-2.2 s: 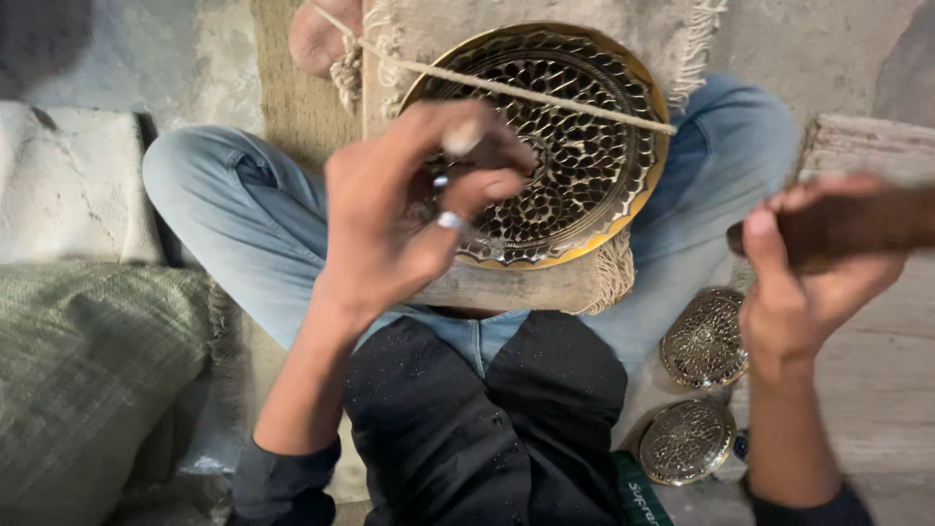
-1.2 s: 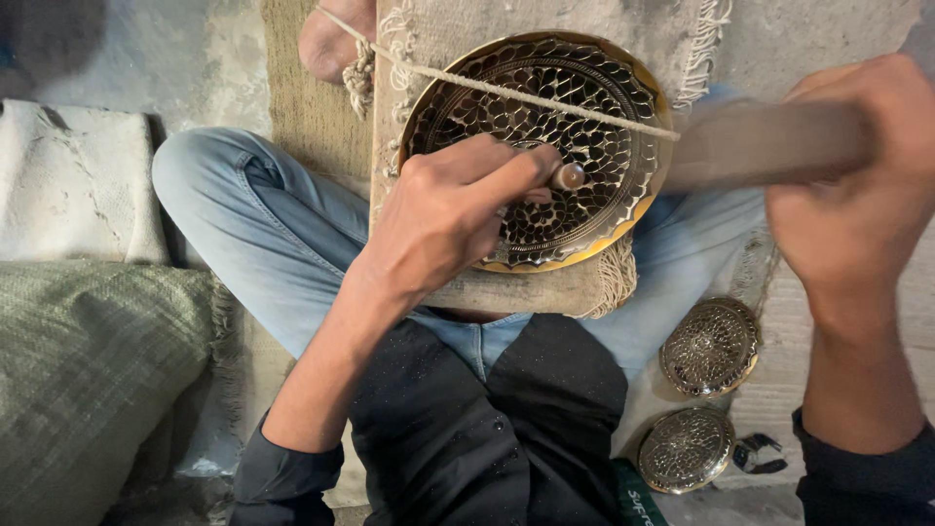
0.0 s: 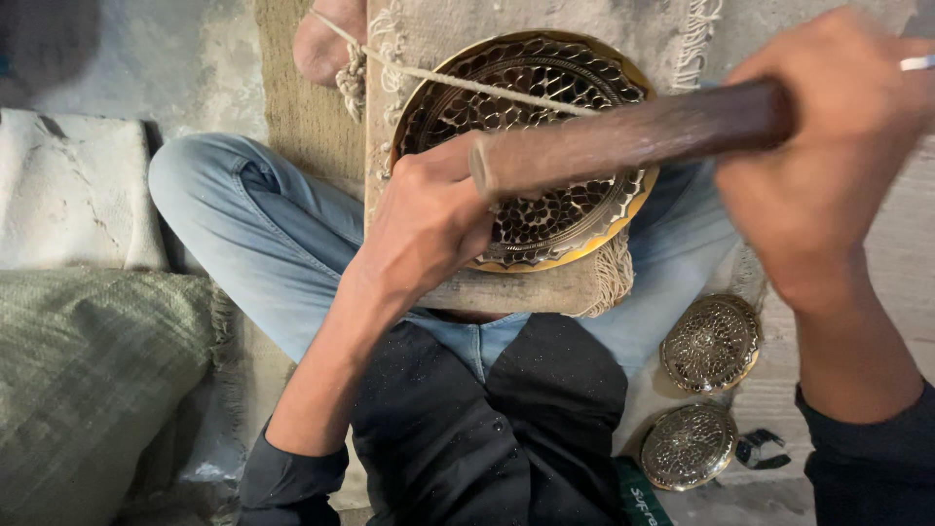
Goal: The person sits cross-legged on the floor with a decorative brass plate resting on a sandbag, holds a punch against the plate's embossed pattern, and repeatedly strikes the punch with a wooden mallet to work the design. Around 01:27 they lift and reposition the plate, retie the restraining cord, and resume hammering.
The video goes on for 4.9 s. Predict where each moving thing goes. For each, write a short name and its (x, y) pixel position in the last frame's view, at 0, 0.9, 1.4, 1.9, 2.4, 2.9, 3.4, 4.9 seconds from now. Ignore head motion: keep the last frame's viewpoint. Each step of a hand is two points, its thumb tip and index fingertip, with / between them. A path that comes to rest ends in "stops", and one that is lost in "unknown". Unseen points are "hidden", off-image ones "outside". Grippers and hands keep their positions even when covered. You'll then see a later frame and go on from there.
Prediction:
wooden mallet stick with red tape: (657, 131) (843, 77) (880, 136) (861, 126) (772, 153) (676, 158) (843, 230) (868, 119)
metal punch: hidden (533, 162) (543, 178) (537, 176) (545, 189) (537, 182) (534, 145) (552, 166)
left hand: (486, 208)/(528, 162) (492, 186)/(525, 140) (477, 204)/(532, 154) (473, 209)/(530, 166) (477, 208)/(531, 167) (477, 208)/(525, 166) (499, 186)/(530, 126) (478, 189)/(536, 143)
right hand: (727, 134)/(744, 112) (711, 143)/(772, 73) (781, 143)/(858, 66) (758, 165)/(837, 96) (790, 164)/(816, 102) (743, 170)/(728, 107) (721, 218)/(777, 186) (760, 140)/(786, 127)

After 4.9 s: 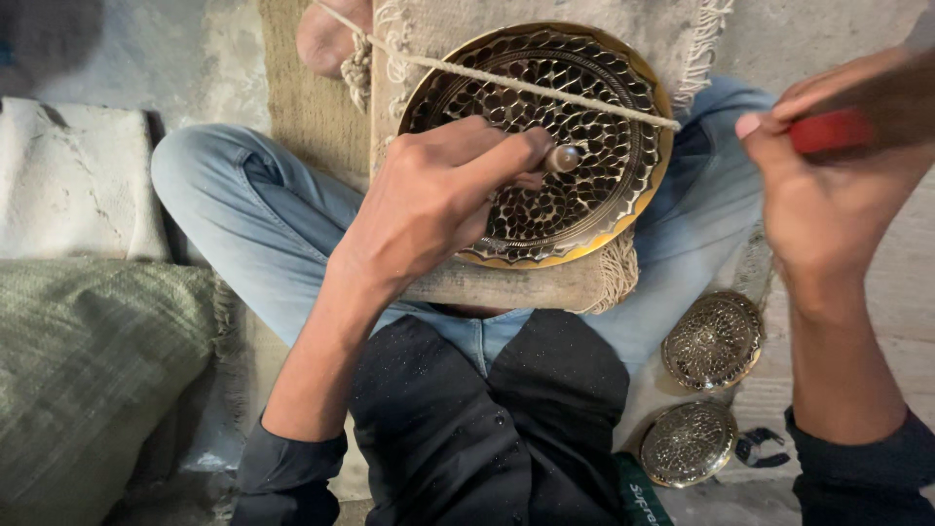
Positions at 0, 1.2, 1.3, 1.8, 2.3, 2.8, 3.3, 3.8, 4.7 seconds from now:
wooden mallet stick with red tape: (877, 117) (697, 132) (856, 118) (880, 133) (880, 136) (861, 195) (844, 246) (856, 213) (665, 166)
metal punch: (557, 161) (554, 161) (554, 161) (555, 160) (552, 164) (138, 75) (424, 166) (485, 188) hidden
left hand: (482, 184)/(541, 138) (481, 187)/(522, 162) (477, 195)/(527, 146) (481, 184)/(534, 138) (481, 181)/(534, 134) (194, 81)/(134, 58) (455, 198)/(454, 154) (460, 216)/(485, 168) (457, 220)/(447, 178)
right hand: (766, 137)/(794, 125) (752, 131)/(784, 142) (754, 127)/(789, 134) (800, 153)/(807, 146) (808, 168)/(808, 149) (737, 198)/(779, 186) (744, 262)/(791, 229) (756, 255)/(864, 202) (800, 179)/(766, 92)

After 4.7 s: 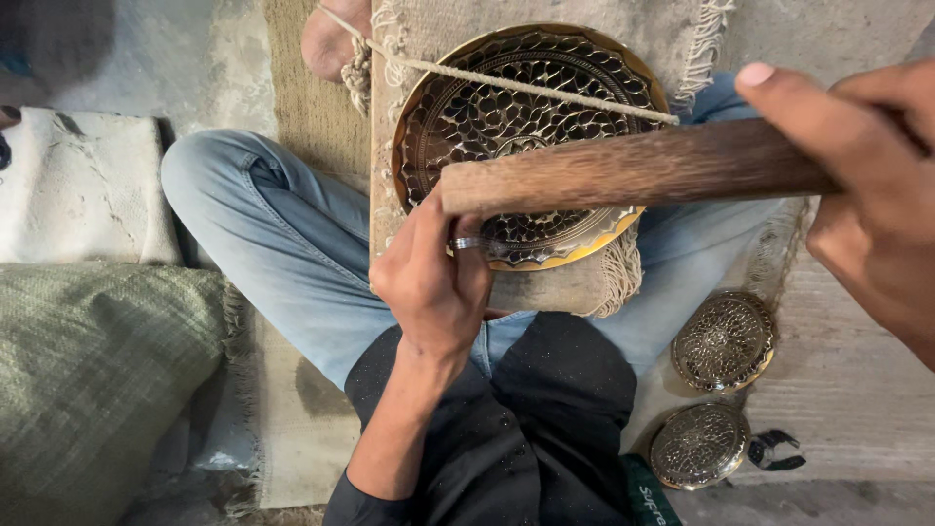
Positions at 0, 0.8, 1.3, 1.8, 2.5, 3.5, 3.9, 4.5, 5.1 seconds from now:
wooden mallet stick with red tape: (672, 164) (674, 137) (640, 138) (680, 101) (634, 144) (646, 140) (673, 111) (649, 136) (633, 145)
left hand: (462, 220)/(451, 179) (456, 210)/(457, 174) (458, 199)/(454, 180) (453, 207)/(456, 172) (462, 205)/(460, 183) (454, 222)/(466, 182) (456, 219)/(467, 176) (447, 229)/(462, 175) (443, 235)/(464, 174)
right hand: (813, 176)/(775, 87) (796, 161)/(748, 84) (798, 165)/(735, 80) (782, 137)/(746, 64) (780, 165)/(729, 85) (777, 168)/(746, 96) (781, 174)/(752, 101) (770, 172)/(764, 104) (772, 189)/(738, 115)

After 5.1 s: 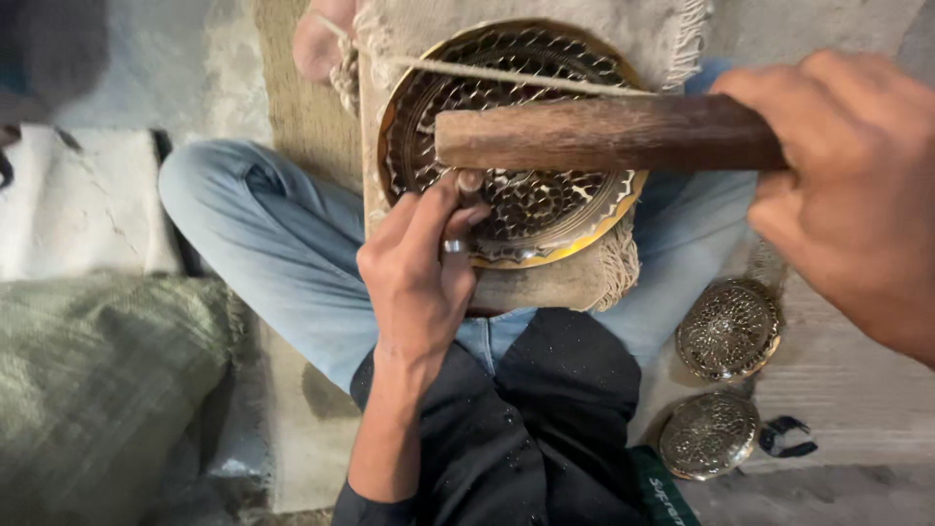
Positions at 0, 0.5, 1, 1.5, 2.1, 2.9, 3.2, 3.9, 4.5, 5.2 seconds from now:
wooden mallet stick with red tape: (628, 134) (698, 83) (632, 168) (817, 152) (755, 221) (700, 233) stops
metal punch: (469, 186) (468, 185) (465, 193) (243, 126) (294, 134) (216, 70) (220, 68) (217, 72) (236, 72) (224, 66)
embossed brass plate: (514, 143) (514, 143) (514, 143) (514, 143) (514, 143) (514, 143) (564, 157) (771, 421) (778, 467) (778, 467)
embossed brass plate: (728, 329) (728, 329) (728, 329) (728, 329) (728, 329) (728, 329) (728, 329) (728, 329) (717, 339) (877, 274)
left hand: (443, 233)/(461, 171) (450, 227)/(461, 175) (441, 233)/(459, 191) (260, 80)/(241, 68) (363, 109)/(356, 79) (229, 11)/outside (227, 16)/outside (213, 48)/(224, 12) (245, 28)/outside (245, 21)/outside
right hand: (773, 173)/(735, 100) (761, 171)/(732, 98) (748, 206)/(743, 153) (724, 223)/(777, 185) (674, 244)/(759, 210) (596, 180)/(605, 157) (641, 147)/(641, 138) (757, 349)/(721, 341) (722, 297)/(744, 277) (921, 294)/outside

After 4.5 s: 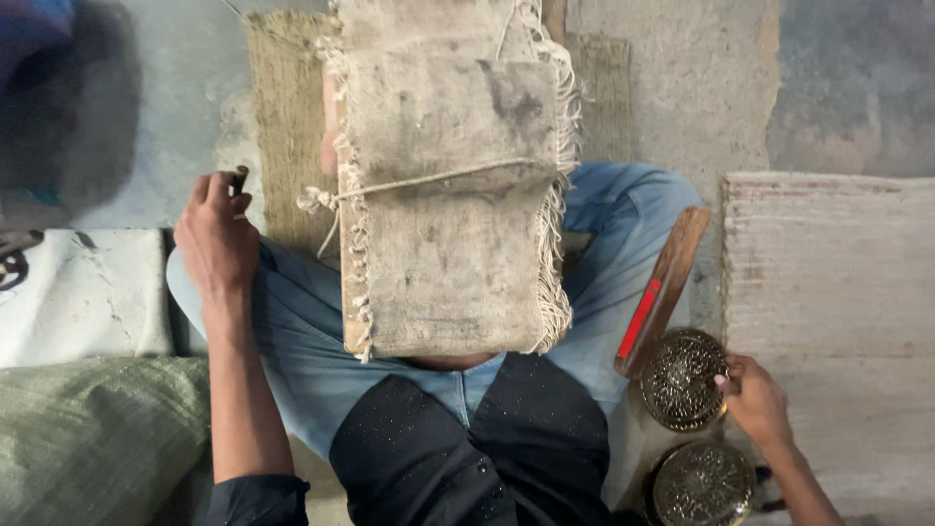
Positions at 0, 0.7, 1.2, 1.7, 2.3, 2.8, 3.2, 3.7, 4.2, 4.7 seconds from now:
metal punch: (237, 180) (227, 175) (337, 206) (312, 181) (324, 173) (299, 186) (267, 181) (280, 161) (292, 143) (290, 72)
embossed brass plate: (684, 380) (806, 306) (503, 245) (465, 225) (466, 223) (467, 223) (467, 223) (463, 222) stops
knotted beige cord: (435, 177) (435, 177) (395, 182) (341, 166) (430, 142) (435, 147) (443, 195) (441, 195) (428, 210) (429, 208)
left hand: (246, 145)/(249, 113) (247, 141)/(233, 122) (365, 199)/(363, 166) (351, 142)/(337, 131) (385, 142)/(368, 133) (382, 177)/(363, 157) (330, 165)/(314, 112) (386, 232)/(401, 192) (346, 101)/(357, 88) (344, 47)/(328, 13)
right hand: (694, 347)/(710, 326) (865, 326)/(873, 297) (591, 238)/(585, 224) (547, 205)/(548, 181) (565, 167)/(570, 134) (579, 165)/(605, 126) (585, 180)/(613, 124) (542, 218)/(556, 182) (533, 219)/(550, 178) (537, 228)/(552, 191)

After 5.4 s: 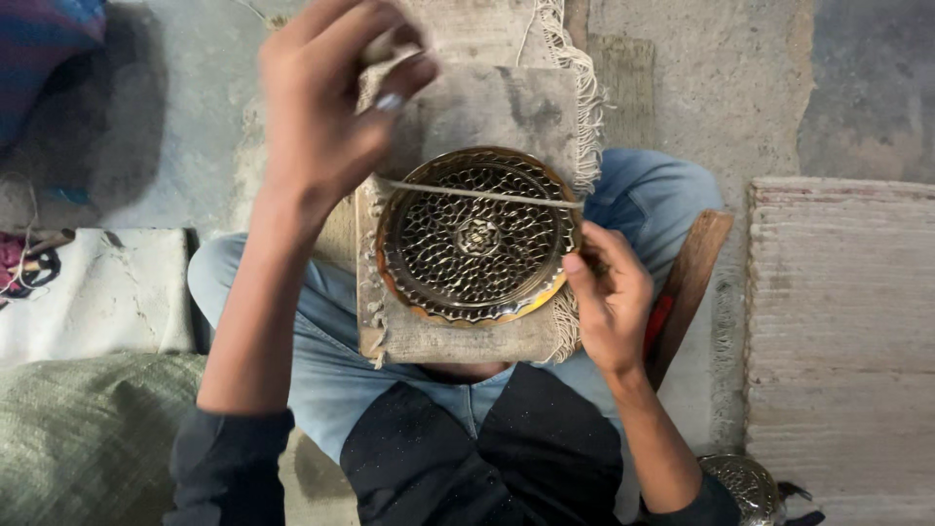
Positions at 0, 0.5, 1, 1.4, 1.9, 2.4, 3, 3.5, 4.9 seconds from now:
wooden mallet stick with red tape: (682, 297) (682, 297) (682, 297) (682, 297) (682, 297) (682, 305) (792, 239) (633, 199) (667, 164)
metal punch: (380, 51) (483, 40) (409, 154) (362, 226) (285, 245) (329, 276) (471, 244) (498, 242) (485, 249)
left hand: (427, 50)/(414, 21) (572, 66)/(517, 49) unknown
right hand: (557, 234)/(565, 194) (563, 224)/(569, 186) (580, 225)/(591, 184) (574, 224)/(581, 188) (675, 244)/(695, 219) (642, 319)/(723, 294) (746, 284)/(835, 218) (771, 171)/(705, 134) (678, 203)/(682, 151)

